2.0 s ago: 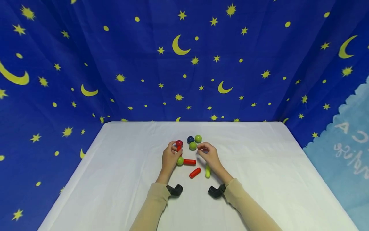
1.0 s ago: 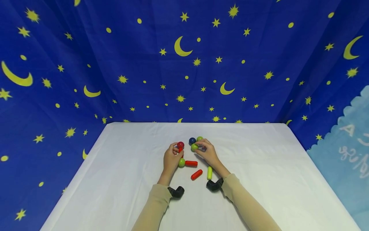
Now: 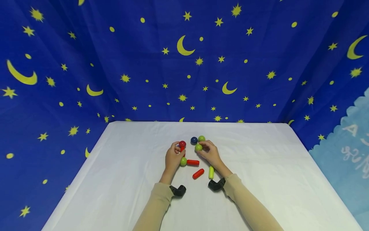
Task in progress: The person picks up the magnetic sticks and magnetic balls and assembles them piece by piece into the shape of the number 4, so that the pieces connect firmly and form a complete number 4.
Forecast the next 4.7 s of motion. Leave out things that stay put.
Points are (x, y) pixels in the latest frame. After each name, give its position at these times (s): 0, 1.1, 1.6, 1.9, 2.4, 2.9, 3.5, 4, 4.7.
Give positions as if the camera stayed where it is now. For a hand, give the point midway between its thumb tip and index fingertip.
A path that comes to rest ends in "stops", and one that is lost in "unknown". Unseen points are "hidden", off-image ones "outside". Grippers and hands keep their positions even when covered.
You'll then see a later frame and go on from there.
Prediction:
green magnetic ball: (198, 148) (202, 154) (204, 159) (204, 160) stops
right hand: (197, 147) (200, 155) (202, 159) (202, 161) (200, 162) (199, 161) (200, 162) (203, 165) (208, 171)

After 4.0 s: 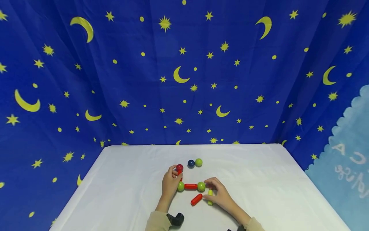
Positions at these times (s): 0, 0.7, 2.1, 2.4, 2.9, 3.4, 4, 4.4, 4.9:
yellow-green magnetic stick: (210, 197) (211, 197) (211, 196) (211, 196) (212, 191) (212, 188) (211, 182) (209, 179) (207, 178)
right hand: (202, 189) (207, 196) (208, 195) (208, 195) (209, 191) (210, 188) (209, 181) (207, 179) (204, 177)

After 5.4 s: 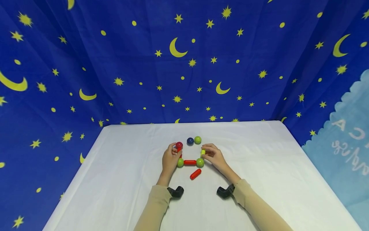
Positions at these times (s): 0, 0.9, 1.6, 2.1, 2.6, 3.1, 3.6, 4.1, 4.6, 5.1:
right hand: (201, 152) (198, 152) (198, 150) (199, 149) (198, 149) (200, 147) (201, 142) (198, 140) stops

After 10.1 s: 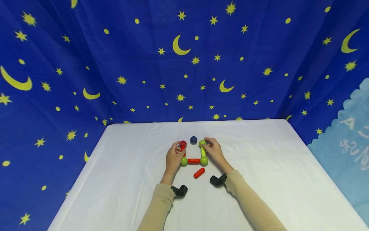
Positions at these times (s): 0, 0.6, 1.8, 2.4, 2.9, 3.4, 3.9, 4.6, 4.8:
right hand: (202, 142) (205, 144) (208, 152) (207, 159) (202, 166) (196, 171) (193, 178) (197, 181) (197, 180)

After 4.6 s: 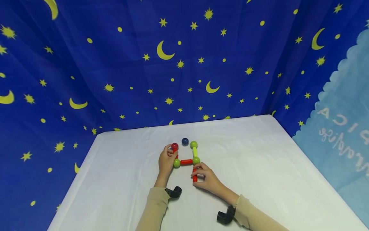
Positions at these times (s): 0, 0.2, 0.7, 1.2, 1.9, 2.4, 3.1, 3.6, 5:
right hand: (190, 181) (190, 181) (193, 173) (194, 174) (196, 164) (195, 152) (189, 140) (185, 139) (184, 141)

